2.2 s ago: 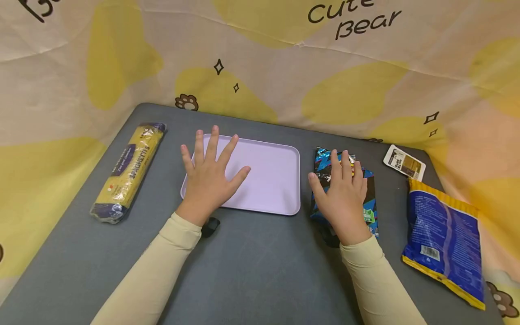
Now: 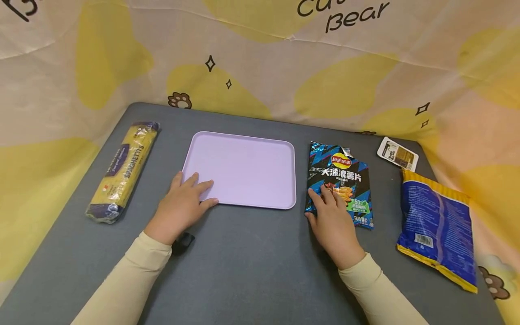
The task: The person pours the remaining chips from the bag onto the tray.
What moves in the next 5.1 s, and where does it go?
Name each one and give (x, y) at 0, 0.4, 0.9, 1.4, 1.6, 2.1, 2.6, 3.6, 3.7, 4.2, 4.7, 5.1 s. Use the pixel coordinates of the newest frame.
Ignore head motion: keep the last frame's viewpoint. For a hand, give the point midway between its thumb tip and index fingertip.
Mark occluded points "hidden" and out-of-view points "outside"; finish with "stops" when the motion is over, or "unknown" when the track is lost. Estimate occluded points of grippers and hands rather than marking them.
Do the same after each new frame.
blue and black Lay's chip bag: (340, 183) (340, 184) (341, 184) (345, 179) (347, 174) (357, 174) (366, 176) (376, 183) (376, 182) (355, 170) (311, 158) (282, 143)
right hand: (305, 202) (306, 201) (313, 197) (324, 195) (333, 194) (370, 198) (391, 191) (418, 184) (420, 181) (403, 166) (352, 143) (317, 126)

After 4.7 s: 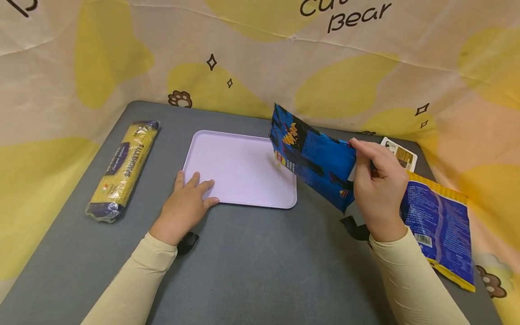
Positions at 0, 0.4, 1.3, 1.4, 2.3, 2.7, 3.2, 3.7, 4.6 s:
blue and black Lay's chip bag: (314, 157) (285, 142) (252, 145) (248, 141) (250, 136) (248, 142) (255, 150) (262, 133) (259, 135)
right hand: (354, 143) (320, 126) (275, 120) (272, 121) (272, 109) (266, 114) (263, 129) (270, 110) (267, 114)

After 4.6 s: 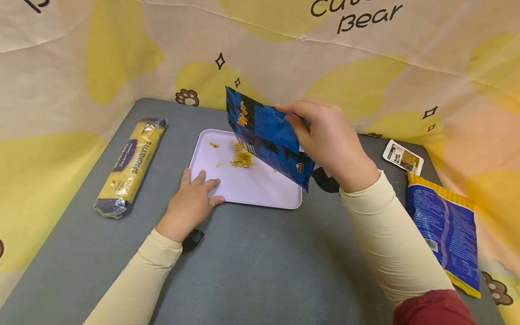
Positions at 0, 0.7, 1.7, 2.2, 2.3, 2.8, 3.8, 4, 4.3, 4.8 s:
blue and black Lay's chip bag: (267, 135) (269, 156) (273, 151) (278, 148) (276, 143) (280, 166) (288, 145) (286, 147) (283, 150) (284, 144)
right hand: (277, 114) (274, 127) (280, 127) (282, 125) (281, 126) (283, 132) (294, 125) unknown

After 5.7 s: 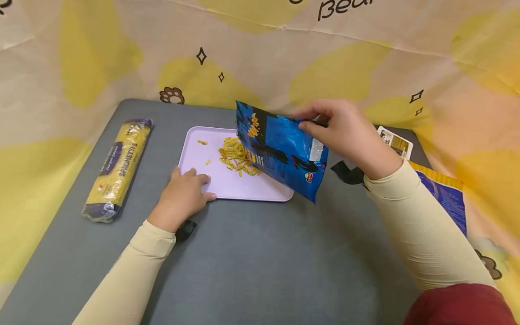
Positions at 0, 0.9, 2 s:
blue and black Lay's chip bag: (281, 148) (353, 146) (350, 171)
right hand: (292, 123) (366, 142) (312, 198)

